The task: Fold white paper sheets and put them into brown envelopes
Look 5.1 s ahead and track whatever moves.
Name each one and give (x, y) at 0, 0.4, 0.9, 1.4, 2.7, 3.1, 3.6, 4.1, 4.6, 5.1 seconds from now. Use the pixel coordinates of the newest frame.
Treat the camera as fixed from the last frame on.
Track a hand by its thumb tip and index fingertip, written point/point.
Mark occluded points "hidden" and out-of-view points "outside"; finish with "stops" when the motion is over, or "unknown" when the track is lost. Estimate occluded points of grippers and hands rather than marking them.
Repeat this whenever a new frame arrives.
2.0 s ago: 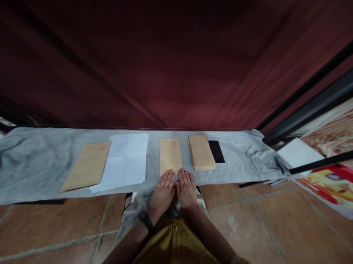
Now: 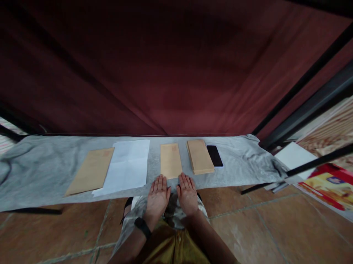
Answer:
small brown envelope: (171, 161) (170, 160) (170, 161) (168, 159) (192, 150) (202, 146) (183, 136) (174, 149) (200, 147) (200, 155)
left hand: (168, 188)/(166, 178) (165, 178)/(165, 176) (164, 176)/(161, 171) (167, 175)/(163, 176) (193, 167)/(189, 167) (203, 162)/(199, 161) (188, 155)/(187, 159) (183, 166)/(180, 163) (201, 162)/(198, 160) (198, 165)/(194, 159)
right hand: (179, 186)/(179, 176) (182, 177)/(180, 174) (182, 174)/(182, 170) (180, 173)/(179, 170) (206, 163)/(205, 167) (218, 157)/(215, 160) (195, 162)/(192, 155) (191, 171)/(190, 158) (215, 161)/(212, 162) (214, 164)/(212, 162)

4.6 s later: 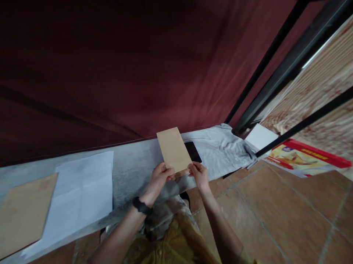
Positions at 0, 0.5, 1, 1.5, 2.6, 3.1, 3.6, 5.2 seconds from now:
small brown envelope: (174, 150) (177, 157) (177, 157) (178, 158) (176, 157) (175, 158) (176, 160) (168, 162)
white paper sheet: (80, 194) (80, 194) (80, 194) (80, 194) (80, 194) (80, 194) (80, 194) (99, 193)
left hand: (175, 169)/(173, 166) (175, 170)/(170, 163) (173, 170)/(169, 166) (172, 174)/(171, 170) (174, 179)/(176, 172) (173, 180)/(175, 174) (163, 187)/(166, 177) (110, 225)/(121, 202)
right hand: (190, 164)/(189, 164) (191, 165)/(190, 162) (192, 167)/(191, 167) (193, 168)/(191, 168) (192, 170)/(189, 170) (193, 170)/(190, 170) (194, 171)/(194, 169) (119, 185)/(116, 189)

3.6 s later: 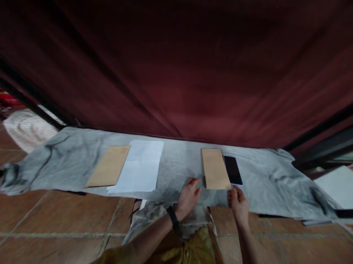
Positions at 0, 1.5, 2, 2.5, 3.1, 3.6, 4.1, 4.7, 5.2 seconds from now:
white paper sheet: (140, 166) (151, 170) (176, 180) (180, 178) (173, 135) (175, 167) (178, 169) stops
left hand: (198, 189)/(202, 181) (154, 199)/(164, 185) (165, 189)/(164, 179) (165, 160)/(163, 163) (153, 143)/(151, 141) (155, 179)/(165, 173) (155, 178)/(169, 172) (179, 176)/(183, 164) (176, 177)/(175, 166)
right hand: (234, 189)/(232, 187) (168, 170)/(163, 172) (190, 176)/(191, 176) (190, 169)/(190, 166) (195, 144)/(195, 142) (197, 187)/(188, 175) (197, 197)/(189, 187) (181, 171)/(180, 163) (182, 176)/(183, 166)

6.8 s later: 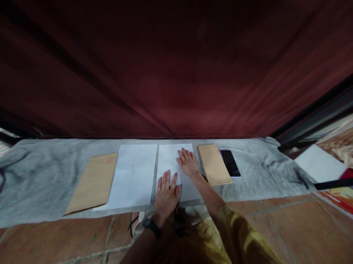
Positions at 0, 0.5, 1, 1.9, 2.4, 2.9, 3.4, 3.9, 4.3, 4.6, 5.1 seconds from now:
white paper sheet: (177, 171) (177, 171) (177, 171) (177, 171) (177, 171) (177, 171) (177, 173) (179, 191) (179, 196) (180, 196) (179, 189)
left hand: (177, 186)/(176, 174) (178, 187)/(176, 175) (178, 186)/(176, 174) (177, 187)/(176, 175) (170, 190)/(168, 179) (167, 204)/(173, 190) (162, 207)/(175, 195) (157, 233)/(177, 221) (145, 219)/(155, 201) (156, 212)/(166, 200) (156, 205)/(160, 202)
right hand: (178, 160)/(178, 151) (171, 159)/(169, 152) (164, 157)/(161, 150) (180, 151)/(181, 144) (182, 191)/(182, 179) (185, 203)/(182, 189) (194, 203)/(185, 190) (200, 217)/(192, 201) (198, 220)/(190, 208) (198, 214)/(193, 205) (201, 201)/(197, 196)

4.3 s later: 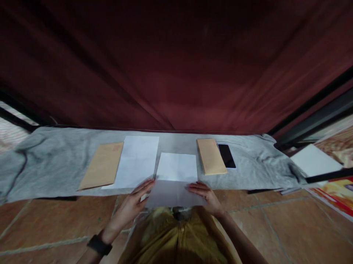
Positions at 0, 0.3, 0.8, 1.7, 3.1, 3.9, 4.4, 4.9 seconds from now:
white paper sheet: (176, 180) (177, 181) (177, 175) (178, 169) stops
left hand: (146, 198)/(155, 183) (155, 192)/(165, 183) (156, 187)/(160, 185) (158, 178)/(157, 171) (159, 180)/(159, 172) (159, 180)/(160, 173) (159, 180)/(160, 174) (179, 177)/(178, 167)
right hand: (192, 201)/(186, 191) (193, 196)/(189, 188) (197, 186)/(194, 182) (197, 180)/(198, 170) (198, 180)/(197, 172) (198, 180)/(196, 173) stops

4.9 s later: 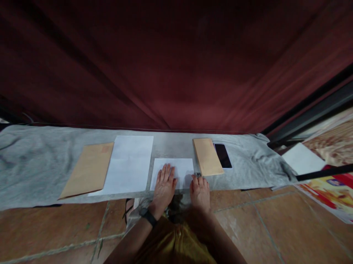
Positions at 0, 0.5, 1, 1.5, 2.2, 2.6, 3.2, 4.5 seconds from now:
left hand: (176, 179)/(175, 168) (172, 182)/(175, 167) (168, 179)/(166, 168) (171, 174)/(168, 163) (171, 173)/(170, 162) (169, 172)/(163, 162) (176, 177)/(170, 164) (166, 190)/(166, 177)
right hand: (195, 183)/(192, 176) (172, 177)/(171, 166) (176, 176)/(177, 166) (180, 177)/(183, 166) (174, 172)/(175, 163) (178, 171)/(183, 161) (181, 173)/(187, 162) (169, 177)/(171, 166)

